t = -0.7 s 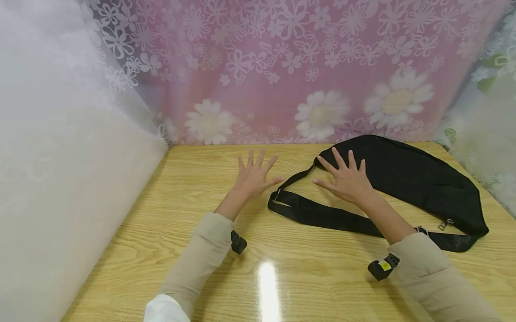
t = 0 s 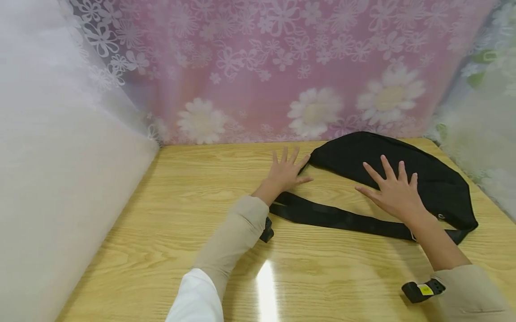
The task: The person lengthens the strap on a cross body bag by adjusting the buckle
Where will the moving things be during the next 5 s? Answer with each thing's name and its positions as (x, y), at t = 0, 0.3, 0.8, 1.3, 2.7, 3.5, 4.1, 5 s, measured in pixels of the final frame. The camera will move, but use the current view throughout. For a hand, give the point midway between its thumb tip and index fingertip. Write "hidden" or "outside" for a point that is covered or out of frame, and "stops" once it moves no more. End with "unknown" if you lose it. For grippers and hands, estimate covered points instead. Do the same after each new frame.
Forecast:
black crossbody bag: (394, 170) (394, 170) (389, 169) (366, 167) (344, 168) (330, 168) (320, 166) (299, 165)
left hand: (316, 167) (320, 173) (310, 177) (298, 190) (288, 188) (279, 188) unknown
right hand: (366, 175) (409, 185) (431, 201) (411, 198) (396, 197) (390, 195) (378, 192) (356, 188)

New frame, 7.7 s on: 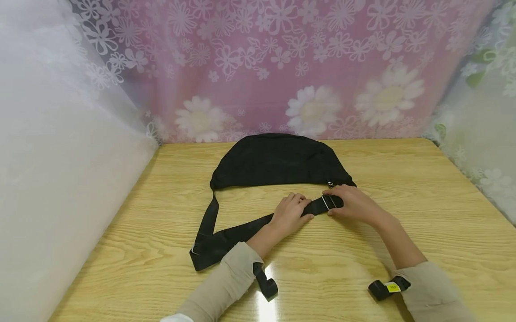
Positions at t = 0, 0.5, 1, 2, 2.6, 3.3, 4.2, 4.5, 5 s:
left hand: (317, 207) (319, 193) (319, 190) (320, 192) (312, 186) stops
right hand: (331, 203) (325, 194) (326, 192) (325, 193) (326, 191) stops

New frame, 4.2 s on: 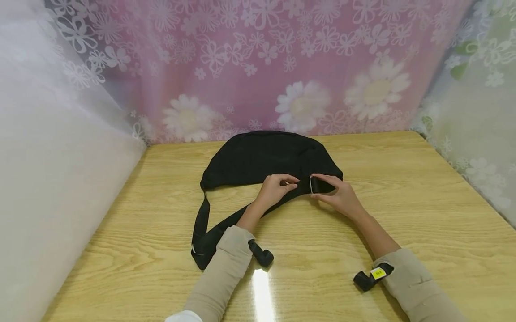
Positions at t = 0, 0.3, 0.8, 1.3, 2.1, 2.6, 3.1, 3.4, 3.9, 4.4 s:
left hand: (303, 183) (307, 182) (305, 183) (307, 182) (304, 183) (309, 181) (305, 183) (309, 181) (309, 180) (315, 187)

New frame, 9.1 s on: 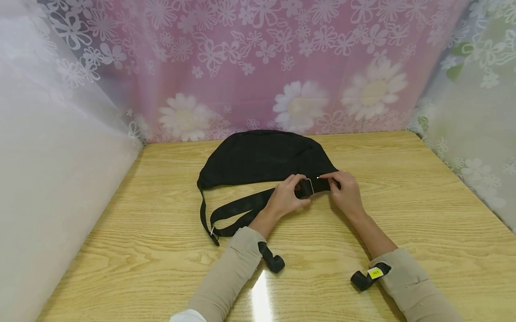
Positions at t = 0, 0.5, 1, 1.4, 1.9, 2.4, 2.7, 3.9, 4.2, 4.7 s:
left hand: (314, 189) (315, 190) (315, 189) (316, 191) (314, 189) (311, 187) (306, 187) (309, 187) (310, 188) (298, 187)
right hand: (329, 179) (319, 185) (317, 186) (321, 186) (322, 185) (328, 182) (330, 181) (308, 188) (311, 188) (309, 192)

